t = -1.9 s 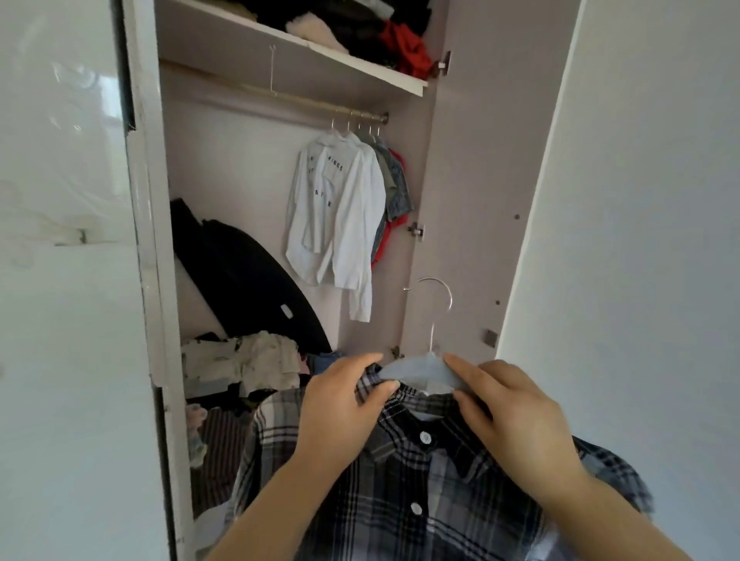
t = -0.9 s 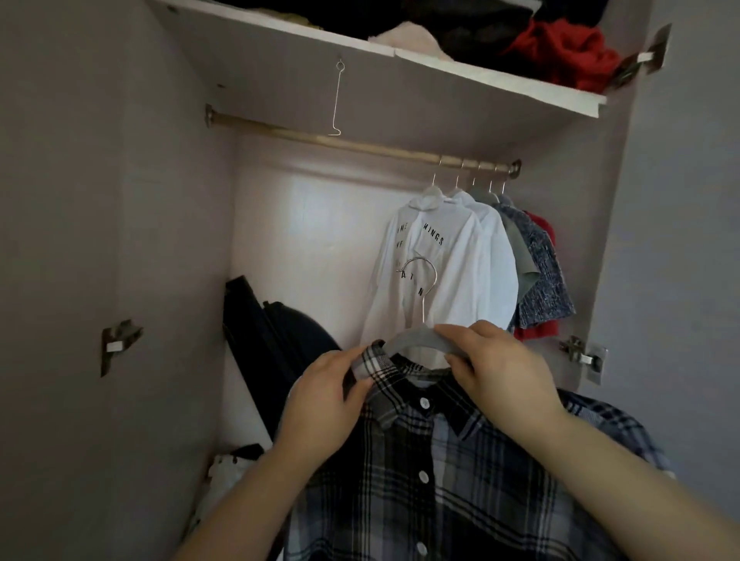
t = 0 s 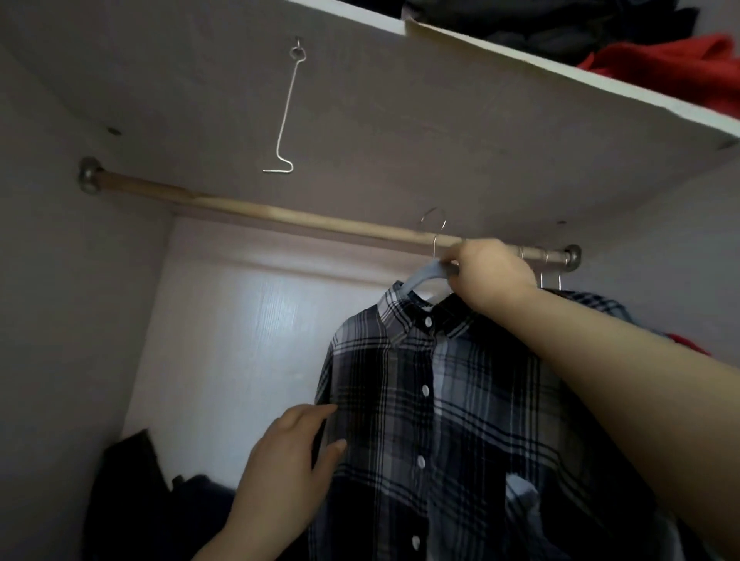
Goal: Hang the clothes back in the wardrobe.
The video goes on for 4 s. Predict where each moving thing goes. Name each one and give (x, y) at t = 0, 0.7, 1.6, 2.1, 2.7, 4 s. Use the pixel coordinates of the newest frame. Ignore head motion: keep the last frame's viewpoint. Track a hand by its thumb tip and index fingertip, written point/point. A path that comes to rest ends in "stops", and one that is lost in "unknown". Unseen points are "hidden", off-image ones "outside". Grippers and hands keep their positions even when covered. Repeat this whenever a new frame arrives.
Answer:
black and grey plaid shirt on hanger: (445, 451) (421, 445) outside outside hidden hidden
left hand: (346, 433)/(342, 392) (334, 447)/(331, 406) outside unknown
right hand: (463, 275)/(446, 267) (430, 304)/(423, 302) outside unknown

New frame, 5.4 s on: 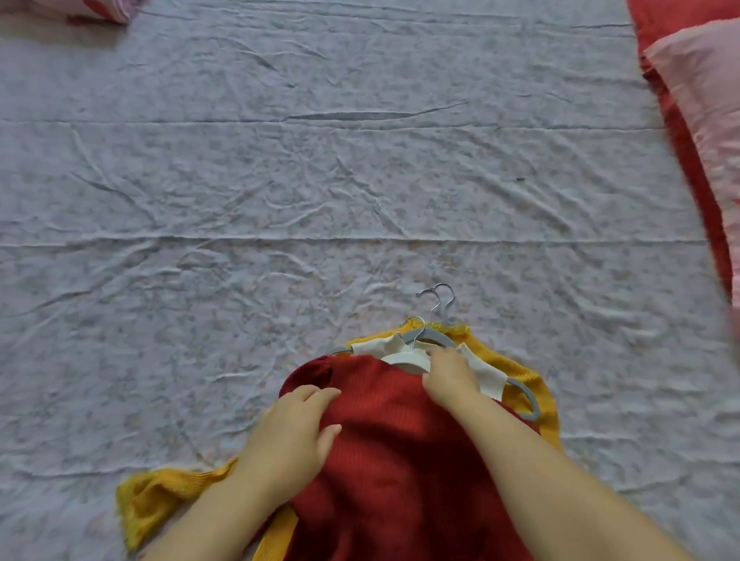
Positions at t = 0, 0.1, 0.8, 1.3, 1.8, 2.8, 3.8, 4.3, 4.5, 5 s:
dark red sweater on hanger: (399, 463) (401, 458) (389, 499) hidden hidden hidden hidden hidden hidden hidden
left hand: (344, 415)/(344, 376) (343, 405)/(343, 368) (283, 490)/(283, 441) outside unknown
right hand: (434, 373)/(425, 355) (431, 369)/(424, 353) (415, 385)/(415, 388) outside unknown

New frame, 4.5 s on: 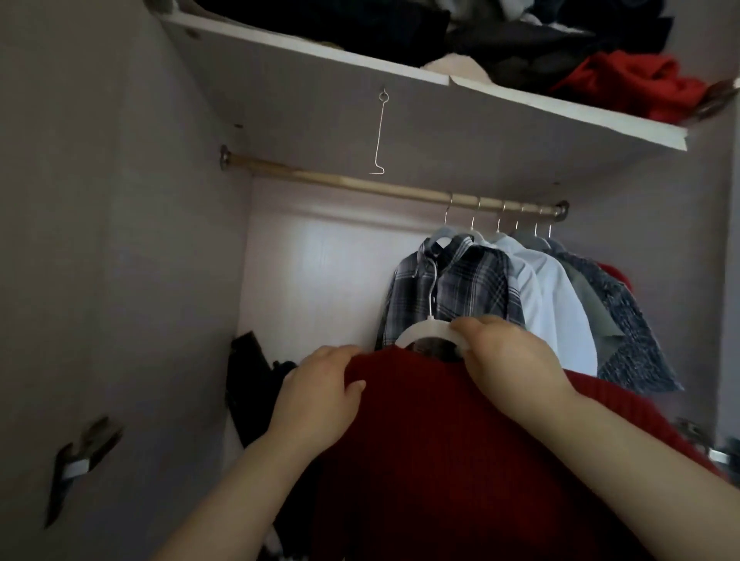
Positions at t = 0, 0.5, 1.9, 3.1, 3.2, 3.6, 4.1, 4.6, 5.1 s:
dark red sweater on hanger: (445, 480) (434, 333) (439, 344) hidden hidden hidden hidden hidden hidden
left hand: (365, 373)/(367, 339) (355, 283)/(353, 254) (312, 404)/(305, 369) unknown
right hand: (470, 343)/(451, 325) (452, 232)/(441, 230) (369, 402)/(359, 372) unknown

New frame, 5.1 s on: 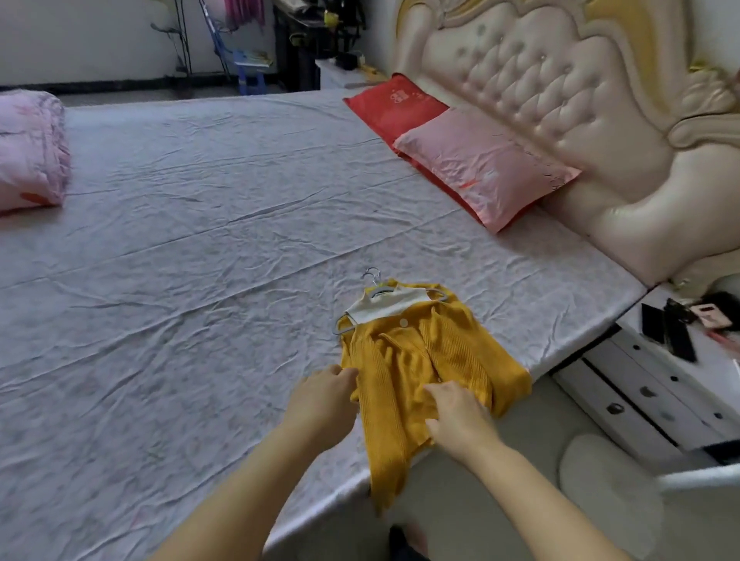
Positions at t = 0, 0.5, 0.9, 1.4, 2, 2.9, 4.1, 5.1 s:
yellow buttoned top with white neck on hanger: (416, 359) (416, 359) (408, 372) (411, 377) (425, 339) outside hidden hidden
left hand: (360, 394)/(359, 363) (375, 291)/(367, 278) (372, 291)/(363, 283) (360, 304)/(352, 297) (396, 260)/(389, 239) unknown
right hand: (423, 412)/(423, 378) (407, 287)/(402, 280) (390, 282)/(380, 278) (387, 284)/(385, 281) (430, 267)/(422, 258) unknown

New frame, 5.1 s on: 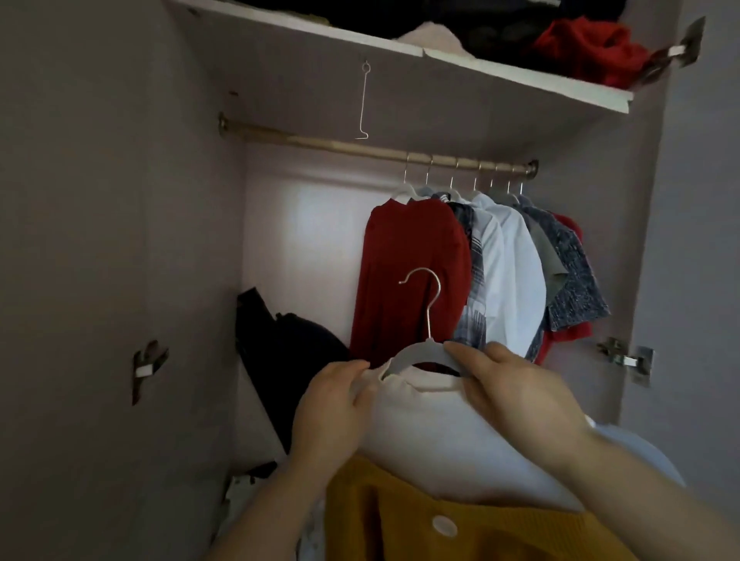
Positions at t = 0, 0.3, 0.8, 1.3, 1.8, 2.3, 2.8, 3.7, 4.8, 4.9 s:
yellow buttoned top with white neck on hanger: (451, 509) (409, 397) (388, 285) (383, 282) (385, 320) stops
left hand: (372, 376)/(369, 352) (350, 294)/(342, 271) (339, 217)/(328, 194) (328, 240)/(320, 218) (293, 295)/(282, 276) (238, 546)/(220, 513) unknown
right hand: (461, 371)/(437, 328) (421, 272)/(404, 251) (396, 189)/(387, 181) (392, 201)/(386, 190) (347, 278)/(337, 266) (280, 527)/(267, 492) outside unknown

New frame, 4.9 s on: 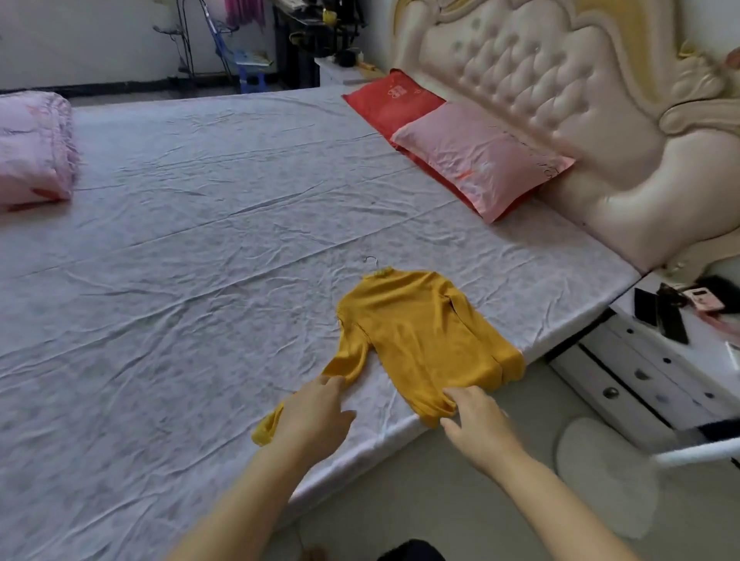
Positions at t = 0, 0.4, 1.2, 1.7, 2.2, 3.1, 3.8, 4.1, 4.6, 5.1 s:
yellow ribbed frill-neck sweater on hanger: (425, 338) (425, 338) (406, 344) (411, 321) (381, 318) hidden hidden hidden hidden hidden
left hand: (354, 403)/(345, 380) (353, 313)/(338, 300) (359, 306)/(345, 299) (362, 301)/(348, 293) (334, 289)/(308, 264) unknown
right hand: (440, 411)/(441, 383) (410, 297)/(406, 285) (378, 266)/(380, 265) (375, 250)/(377, 252) (343, 254)/(347, 248) unknown

